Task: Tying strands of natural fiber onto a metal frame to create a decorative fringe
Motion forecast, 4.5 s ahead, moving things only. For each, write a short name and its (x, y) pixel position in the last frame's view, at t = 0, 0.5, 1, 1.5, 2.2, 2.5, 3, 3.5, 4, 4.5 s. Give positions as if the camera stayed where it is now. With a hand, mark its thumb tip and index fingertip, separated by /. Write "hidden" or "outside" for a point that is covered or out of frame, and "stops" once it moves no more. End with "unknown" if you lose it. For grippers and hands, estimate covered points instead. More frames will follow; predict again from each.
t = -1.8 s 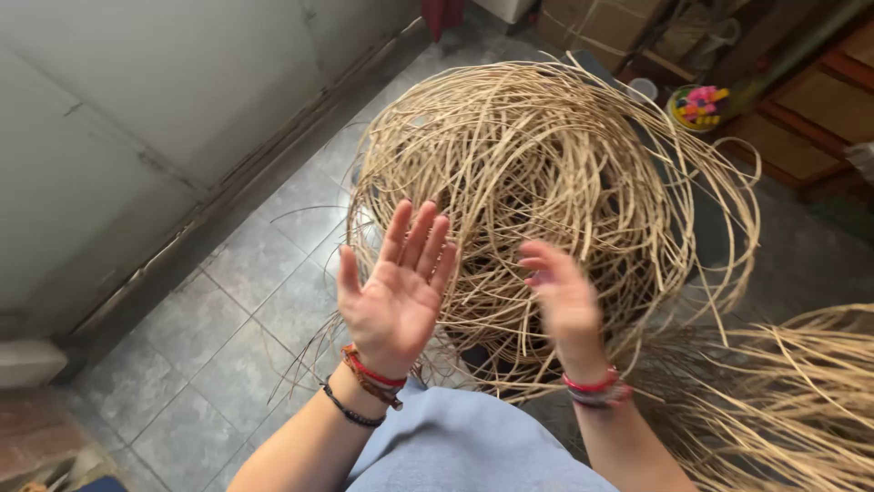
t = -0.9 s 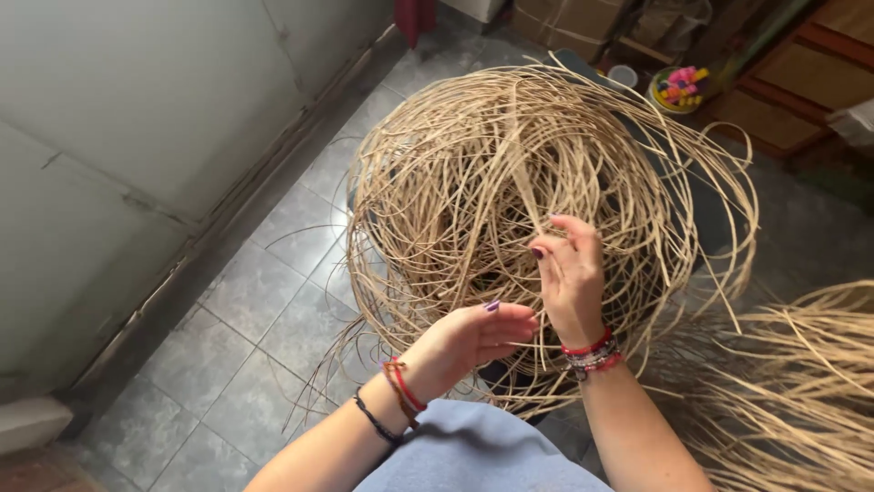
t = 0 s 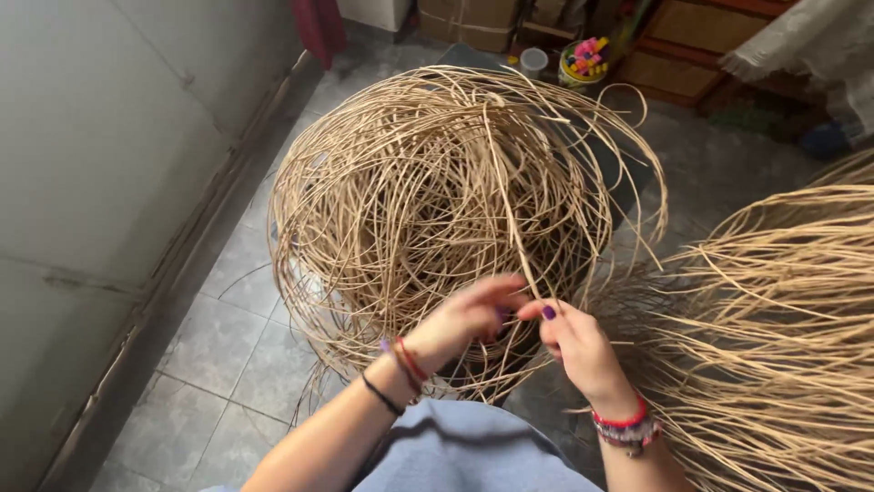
long tan fiber strand: (511, 219) (506, 190) (513, 119) (514, 186) (584, 222) (578, 240) (589, 231) (596, 232) (590, 233) (624, 269)
left hand: (493, 327)/(525, 284) (516, 226)/(527, 253) (499, 128)/(518, 131) (517, 187)/(523, 204) (592, 241)/(602, 252) (586, 212)/(592, 230) (588, 211)/(597, 207) (603, 230)/(612, 235) (585, 215)/(595, 215) (588, 207)/(596, 211)
right hand: (547, 309)/(522, 317) (580, 294)/(549, 293) (574, 269)/(552, 276) (572, 309)/(561, 319) (596, 283)/(582, 276) (608, 302)/(590, 292) (601, 299)/(579, 310) (606, 294)/(586, 291) (618, 308)/(597, 303) (663, 357)/(640, 364)

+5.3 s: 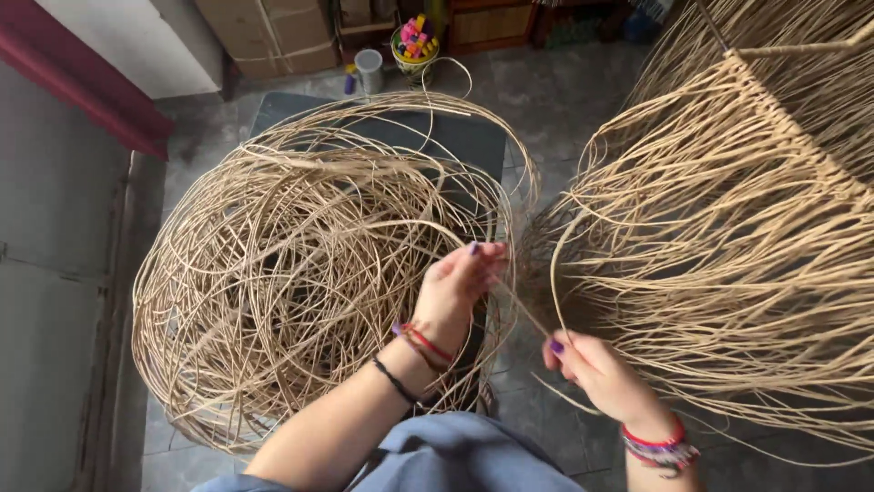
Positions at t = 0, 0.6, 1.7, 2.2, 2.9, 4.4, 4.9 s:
long tan fiber strand: (519, 303) (573, 324) outside outside outside outside outside
left hand: (479, 248)/(493, 251) (579, 361)/(594, 367) outside outside outside outside outside
right hand: (558, 348)/(549, 369) (567, 416)/(547, 433) outside outside outside outside outside

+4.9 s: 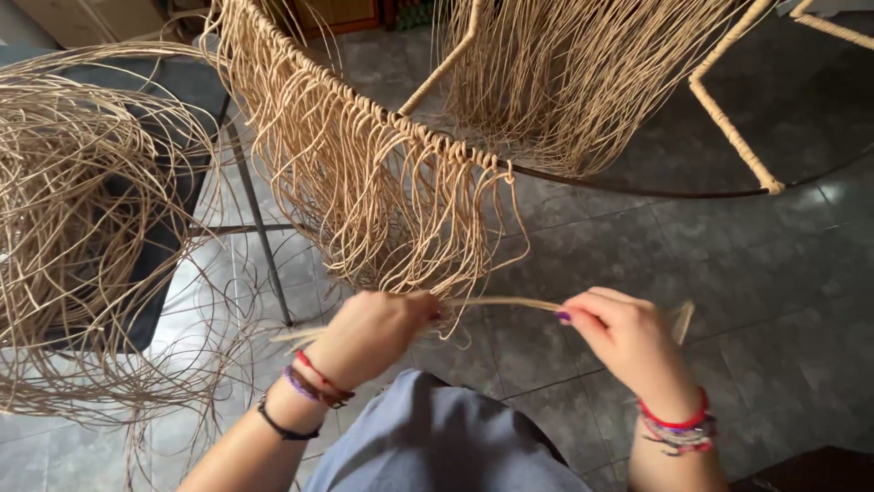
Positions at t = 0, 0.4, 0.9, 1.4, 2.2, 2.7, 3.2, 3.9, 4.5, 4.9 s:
long tan fiber strand: (505, 301) (517, 297) (491, 275) (556, 240) (562, 199) (597, 215) (556, 198) (530, 204) (522, 199) (513, 196)
left hand: (424, 317)/(432, 317) (435, 290)/(452, 291) (387, 255)/(398, 251) (474, 278)/(479, 232) (547, 248)/(541, 274) (582, 200)/(577, 199) (498, 245)/(543, 229) (409, 161)/(443, 151) (373, 155)/(365, 133) (372, 179)/(379, 145)
right hand: (571, 311)/(564, 315) (581, 311)/(571, 321) (577, 306)/(565, 312) (649, 242)/(615, 236) (585, 253)/(568, 259) (578, 247)/(574, 249) (564, 249)/(547, 256) (534, 239)/(524, 251) (529, 240)/(518, 247) (524, 237)/(512, 235)

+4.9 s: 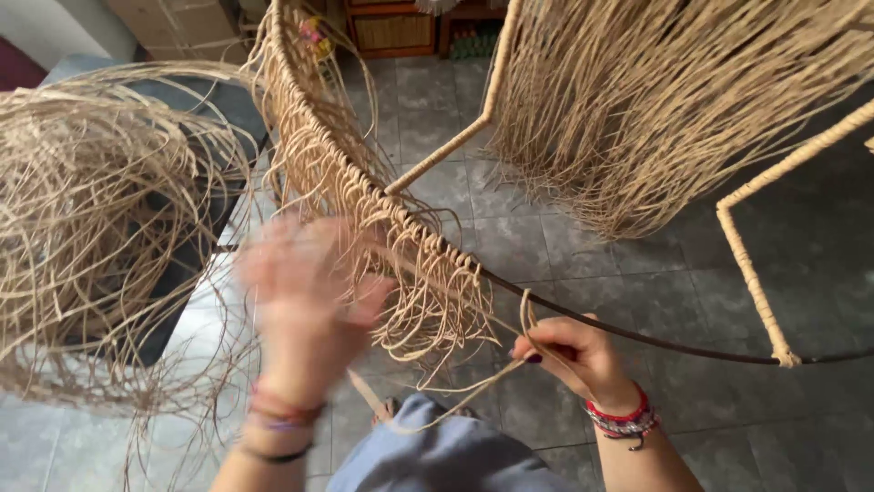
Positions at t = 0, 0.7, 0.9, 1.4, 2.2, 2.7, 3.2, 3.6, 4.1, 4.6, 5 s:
long tan fiber strand: (527, 317) (422, 352) (413, 348) (414, 283) (418, 272) (421, 268) (452, 313) (426, 234) hidden hidden hidden
left hand: (380, 279)/(392, 249) (436, 333)/(467, 302) (385, 303)/(425, 328) (344, 137)/(358, 200) (345, 324)/(377, 363) (409, 335)/(415, 343) (449, 300)/(490, 270) (408, 306)/(411, 257) (236, 300)/(240, 262) outside outside
right hand: (535, 351)/(523, 343) (465, 327)/(465, 328) (464, 331)/(465, 331) (458, 326)/(454, 309) (425, 343)/(431, 329) (439, 272)/(452, 276) (462, 239)/(476, 241) (441, 256)/(441, 219) (286, 339)/(272, 294) (31, 338)/outside (14, 248)/outside

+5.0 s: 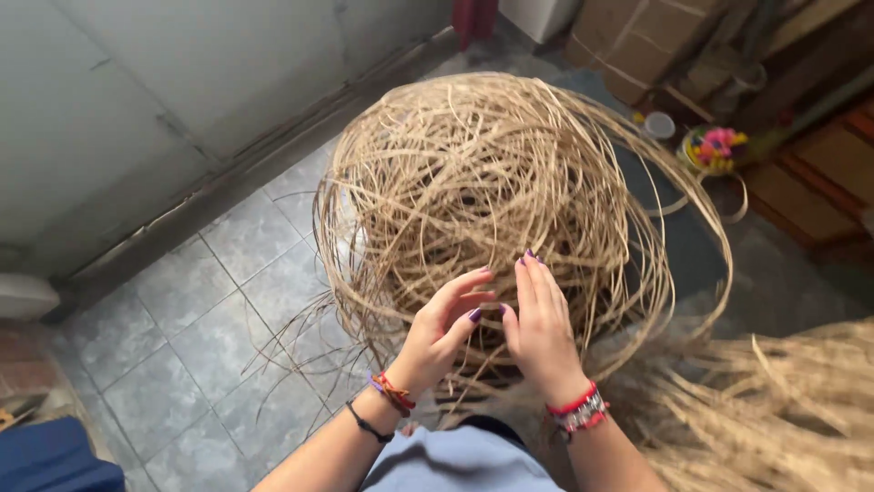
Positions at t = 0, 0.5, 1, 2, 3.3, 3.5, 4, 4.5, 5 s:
long tan fiber strand: hidden hidden (540, 232) (545, 289) (586, 297) (605, 299) (629, 327) (619, 404) (640, 399)
left hand: (478, 312)/(491, 279) (469, 257)/(474, 229) (503, 244)/(554, 251) (502, 248)/(526, 258) (582, 310)/(582, 330) (599, 330)/(603, 344) (633, 367)/(637, 386) (635, 433)/(654, 448) (600, 372)/(582, 360)
right hand: (504, 305)/(518, 265) (502, 220)/(502, 189) (522, 290)/(526, 291) (614, 360)/(589, 354) (613, 422)/(613, 399) (623, 424)/(617, 408) (688, 472)/(675, 453) outside/(682, 472) outside

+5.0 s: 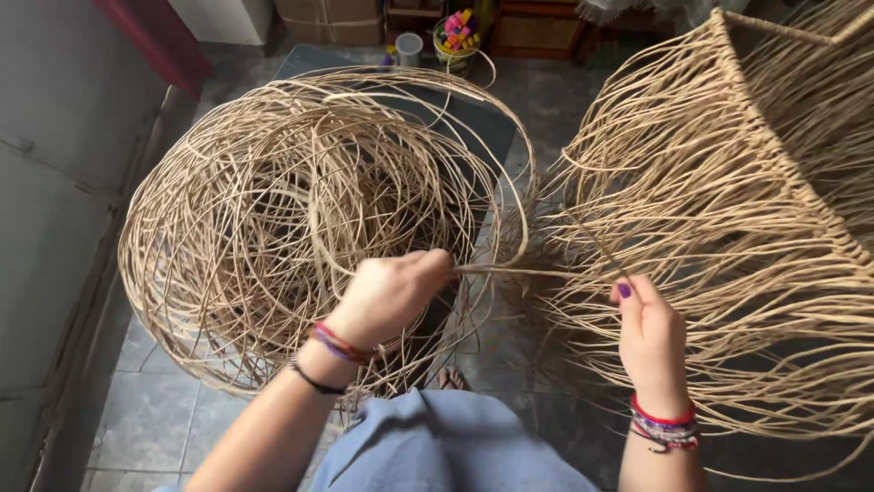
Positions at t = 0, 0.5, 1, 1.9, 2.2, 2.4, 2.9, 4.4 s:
long tan fiber strand: (498, 271) (497, 285) (500, 294) (485, 288) (492, 283) (483, 290) (488, 257) outside
left hand: (453, 281)/(435, 284) (450, 284)/(434, 287) (457, 285)/(453, 288) (449, 280)/(438, 279) (431, 271)/(420, 272) (443, 274)/(441, 276) (403, 242)/(401, 240) (657, 478)/outside
right hand: (620, 297)/(603, 291) (600, 315)/(587, 310) (552, 321)/(541, 309) (531, 326)/(516, 318) (581, 345)/(569, 335) (525, 324)/(513, 316) (559, 323)/(549, 336) outside

